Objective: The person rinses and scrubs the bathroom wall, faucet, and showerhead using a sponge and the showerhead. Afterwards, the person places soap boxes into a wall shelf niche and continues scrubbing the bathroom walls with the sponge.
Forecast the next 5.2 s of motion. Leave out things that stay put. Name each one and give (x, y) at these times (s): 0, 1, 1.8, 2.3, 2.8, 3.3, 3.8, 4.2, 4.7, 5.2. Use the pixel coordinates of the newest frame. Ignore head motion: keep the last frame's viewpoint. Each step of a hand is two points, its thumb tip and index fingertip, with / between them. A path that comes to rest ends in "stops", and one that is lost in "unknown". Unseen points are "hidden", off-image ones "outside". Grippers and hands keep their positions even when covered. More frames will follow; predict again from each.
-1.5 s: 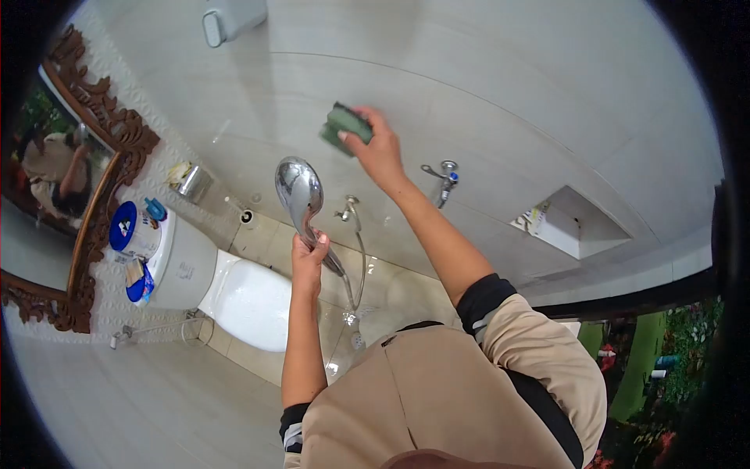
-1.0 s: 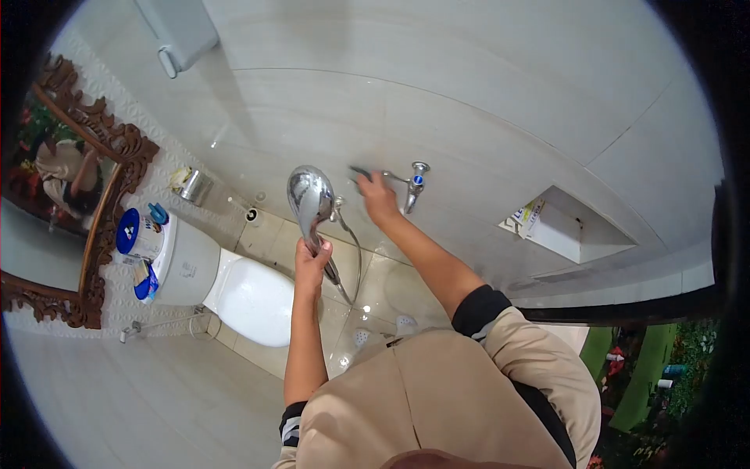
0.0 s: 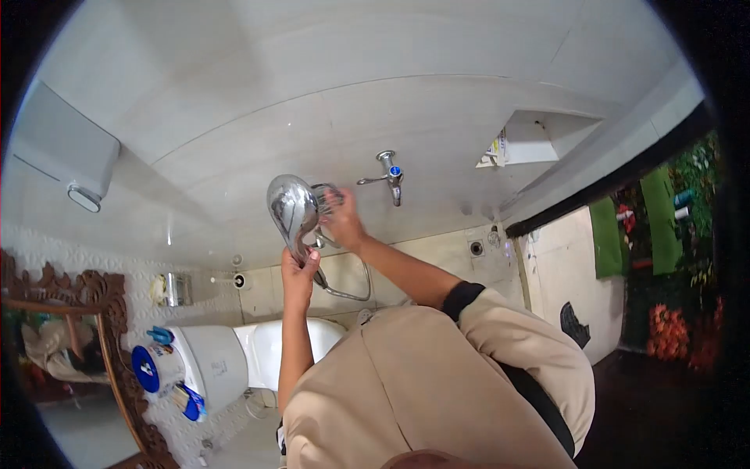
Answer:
green scrubbing sponge: (327, 197) (377, 109) (381, 9) (172, 71) (202, 171) (231, 164) (444, 17) (357, 71) (281, 221) (331, 245)
chrome handheld showerhead: (293, 211) (294, 174) (288, 171) (208, 219) (201, 227) (218, 211) (238, 186) (251, 164) (210, 221) (202, 244)
left hand: (315, 252)/(309, 249) (310, 225)/(302, 214) (306, 221)/(295, 217) (243, 251)/(233, 250) (228, 259)/(219, 259) (238, 252)/(228, 246) (257, 233)/(245, 231) (269, 209)/(258, 210) (234, 252)/(223, 244) (221, 273)/(208, 261)
right hand: (330, 214)/(335, 188) (411, 123)/(397, 114) (389, 57)/(375, 33) (204, 116)/(179, 100) (220, 170)/(202, 167) (254, 176)/(231, 170) (413, 54)/(407, 10) (379, 81)/(367, 63) (289, 221)/(288, 212) (312, 255)/(314, 253)

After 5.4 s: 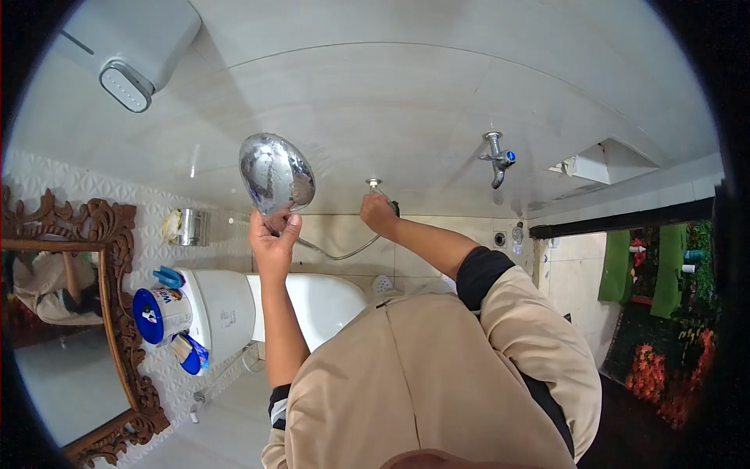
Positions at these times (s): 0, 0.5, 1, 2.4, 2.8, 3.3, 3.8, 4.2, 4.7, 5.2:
green scrubbing sponge: (394, 208) (412, 207) (323, 166) (332, 144) (335, 137) (388, 155) (393, 155) (402, 154) (404, 162) (406, 173)
chrome handheld showerhead: (277, 178) (254, 173) (298, 129) (360, 132) (529, 115) (552, 153) (528, 165) (521, 156) (529, 154) (536, 155)
left hand: (297, 217)/(279, 200) (276, 213)/(260, 201) (291, 179)/(278, 150) (353, 165)/(339, 145) (372, 161)/(326, 140) (405, 169)/(380, 160) (409, 165)/(384, 159) (412, 163)/(389, 158) (413, 171)/(393, 164) (408, 182)/(389, 174)
right hand: (374, 211)/(376, 208) (373, 210)/(377, 208) (330, 147)/(337, 150) (399, 160)/(374, 120) (550, 147)/(574, 107) (559, 174)/(576, 156) (536, 183)/(556, 163) (546, 178)/(559, 156) (546, 179)/(564, 146) (480, 230)/(489, 208)

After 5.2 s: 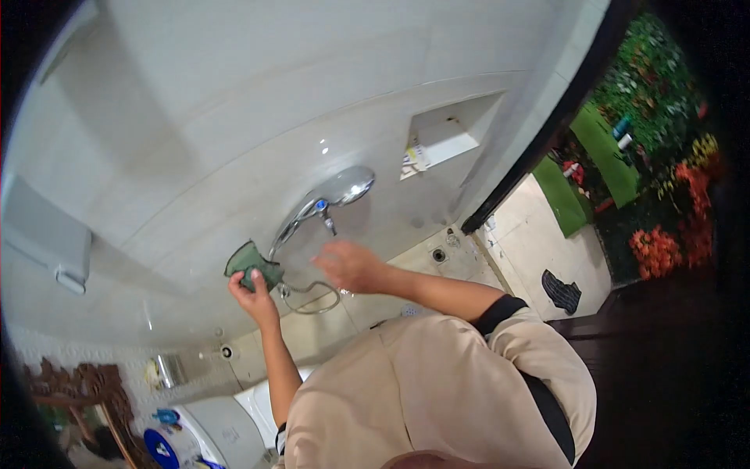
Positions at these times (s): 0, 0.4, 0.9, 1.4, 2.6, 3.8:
green scrubbing sponge: (252, 266) (251, 249) (297, 270) (470, 198) (516, 128) (527, 71)
left hand: (255, 272)/(242, 273) (257, 264)/(247, 255) (238, 343)/(229, 340) (294, 314)/(292, 309) (406, 191)/(410, 181) (348, 129)/(354, 81)
right hand: (330, 275)/(313, 258) (272, 263)/(234, 256) (307, 276)/(287, 266) (474, 198)/(476, 188) (513, 129)/(526, 123) (516, 82)/(525, 70)

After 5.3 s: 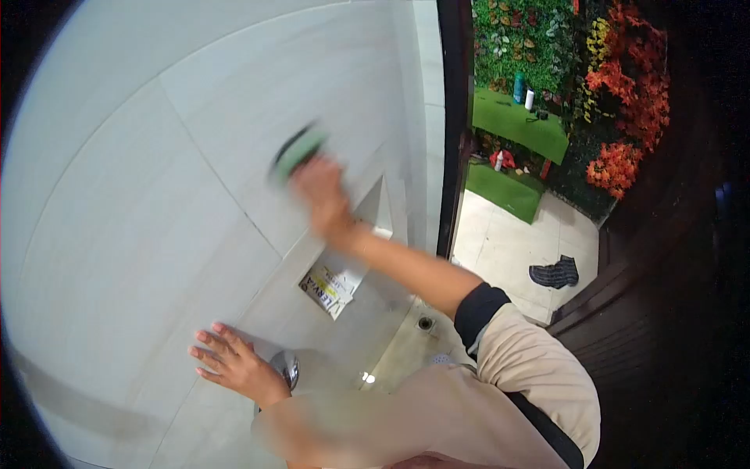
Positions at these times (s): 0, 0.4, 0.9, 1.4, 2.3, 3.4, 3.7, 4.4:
green scrubbing sponge: (298, 154) (421, 81) (372, 4) (222, 275) (249, 340) (407, 188) (402, 137) hidden
left hand: (236, 344)/(213, 323) (271, 333)/(233, 314) (332, 314)/(303, 301) (370, 345)/(346, 340) (371, 408)/(350, 408) (375, 386)/(359, 380) (382, 362)/(366, 354) unknown
right hand: (317, 188)/(306, 170) (407, 96)/(411, 77) (365, 40)/(357, 17) (257, 269)/(232, 277) (259, 340)/(243, 344) (399, 195)/(412, 179) (401, 158)/(412, 135) (425, 81)/(424, 68)

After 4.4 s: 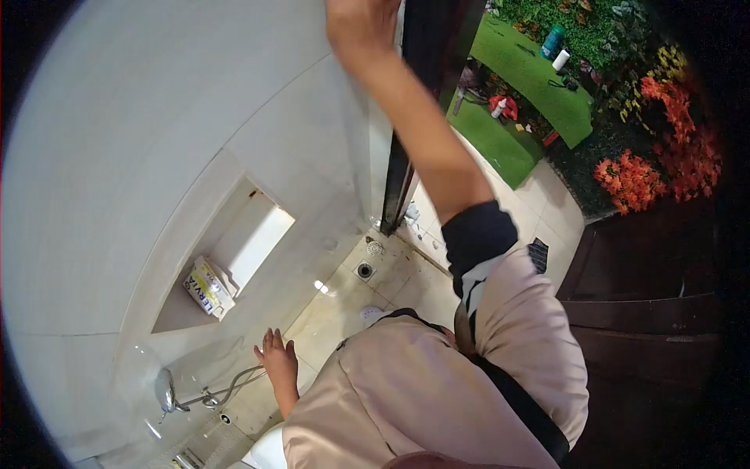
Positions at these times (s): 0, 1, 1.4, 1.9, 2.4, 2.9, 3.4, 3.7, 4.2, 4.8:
green scrubbing sponge: hidden (343, 121) (335, 140) (320, 146) (332, 145) (321, 195) (313, 177) (305, 152) (332, 190) (321, 41)
right hand: outside (341, 151)/(349, 114) (328, 164)/(330, 140) (319, 165)/(313, 146) (324, 173)/(318, 157) (317, 206)/(324, 188) (310, 195)/(319, 171) (306, 178)/(317, 153) (329, 188)/(335, 176) (296, 73)/(327, 27)

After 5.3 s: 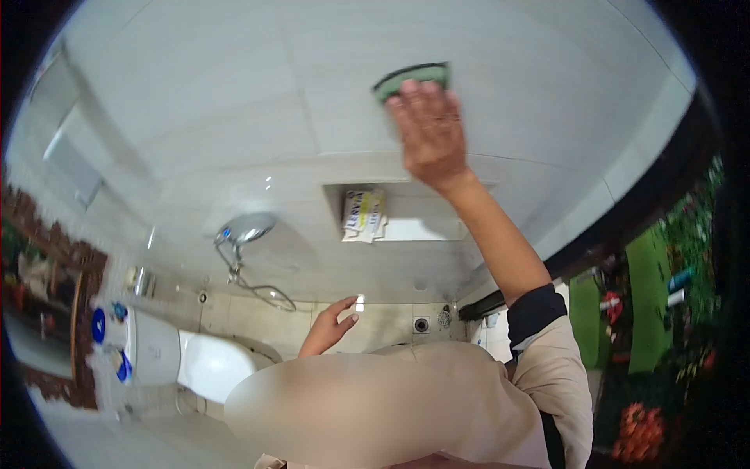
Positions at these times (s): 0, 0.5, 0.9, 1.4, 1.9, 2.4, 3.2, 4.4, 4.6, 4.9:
green scrubbing sponge: (411, 84) (276, 171) (294, 201) (254, 241) (275, 253) (256, 245) (217, 240) (318, 255) (321, 246) (398, 254)
left hand: (354, 318)/(351, 300) (223, 464)/outside (156, 441)/(105, 433) (119, 406)/(79, 388) (109, 405)/(71, 384) (107, 399)/(74, 371) (224, 350)/(221, 334) (288, 346)/(287, 334) (311, 346)/(310, 334) (326, 347)/(326, 336)
right hand: (429, 119)/(417, 85) (290, 187)/(267, 177) (298, 219)/(284, 207) (265, 257)/(253, 247) (279, 264)/(265, 256) (263, 259)/(249, 249) (225, 255)/(214, 245) (326, 270)/(312, 261) (331, 261)/(317, 252) (406, 270)/(394, 262)

